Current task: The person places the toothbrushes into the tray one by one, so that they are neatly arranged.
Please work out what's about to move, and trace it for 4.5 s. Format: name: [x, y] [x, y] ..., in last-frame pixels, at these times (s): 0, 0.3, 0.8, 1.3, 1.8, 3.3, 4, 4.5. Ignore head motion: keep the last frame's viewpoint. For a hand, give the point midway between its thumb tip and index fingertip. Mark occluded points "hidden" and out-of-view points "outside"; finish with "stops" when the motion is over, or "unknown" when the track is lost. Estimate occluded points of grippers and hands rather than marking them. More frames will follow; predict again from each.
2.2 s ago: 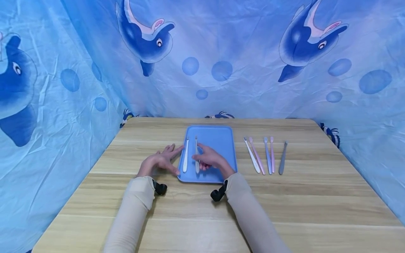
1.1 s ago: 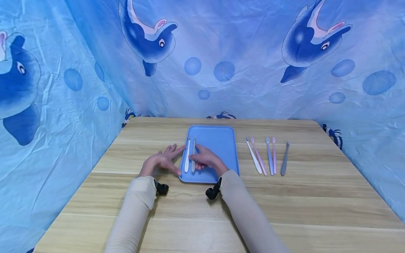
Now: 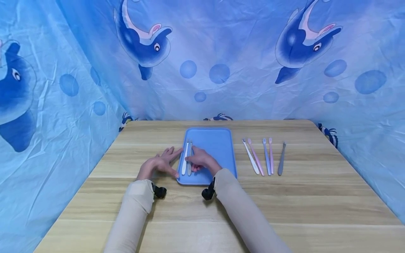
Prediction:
right hand: [185, 153] [186, 152] [193, 144] [205, 139] [216, 137] [248, 133] [267, 136] [275, 141]

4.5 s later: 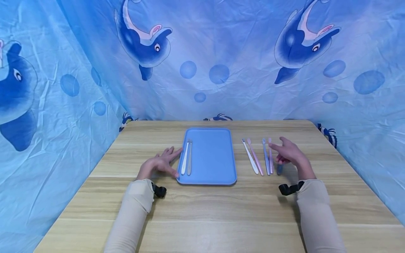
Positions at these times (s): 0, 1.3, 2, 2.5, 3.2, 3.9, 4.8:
dark gray toothbrush: [281, 159] [280, 158] [282, 158] [281, 158] [282, 157] [277, 145] [268, 141]
right hand: [274, 141] [275, 158] [277, 156] [278, 154] [278, 152] [273, 141] [265, 136]

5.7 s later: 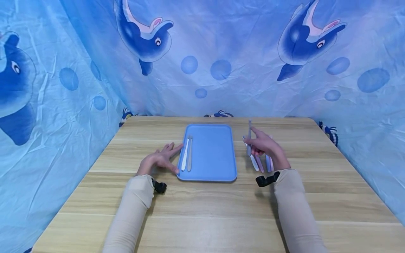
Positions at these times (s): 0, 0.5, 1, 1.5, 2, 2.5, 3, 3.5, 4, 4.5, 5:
dark gray toothbrush: [249, 138] [238, 141] [231, 142] [225, 146] [219, 150] [211, 153] [203, 153] [198, 155] [197, 157] stops
right hand: [245, 133] [234, 135] [227, 137] [219, 141] [213, 146] [206, 149] [198, 149] [193, 151] stops

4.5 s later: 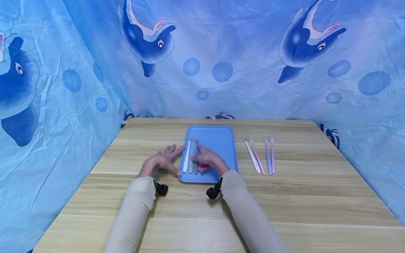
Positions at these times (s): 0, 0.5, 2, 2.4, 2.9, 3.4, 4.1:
right hand: [191, 152] [192, 152] [217, 139] [226, 138] [239, 138] [250, 138] [258, 140]

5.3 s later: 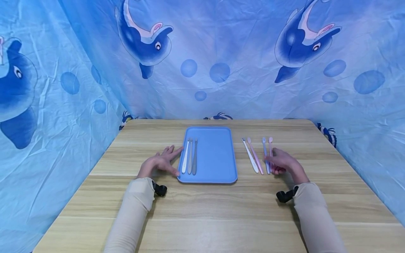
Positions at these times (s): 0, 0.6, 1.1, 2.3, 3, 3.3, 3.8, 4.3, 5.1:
pink toothbrush: [271, 155] [270, 154] [270, 154] [273, 153] [274, 151] [274, 149] [272, 145] [268, 143] [260, 138]
right hand: [264, 159] [266, 156] [268, 154] [268, 160] [269, 158] [269, 153] [267, 148] [263, 145] [256, 137]

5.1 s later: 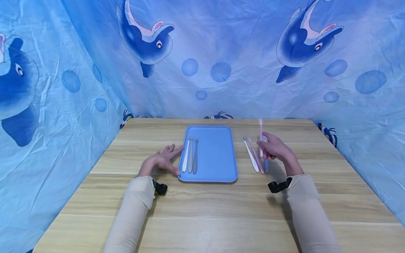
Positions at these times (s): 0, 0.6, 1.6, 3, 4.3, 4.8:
pink toothbrush: [261, 138] [254, 136] [244, 134] [229, 135] [211, 139] [207, 143]
right hand: [257, 137] [250, 136] [239, 134] [224, 134] [206, 139] [201, 143]

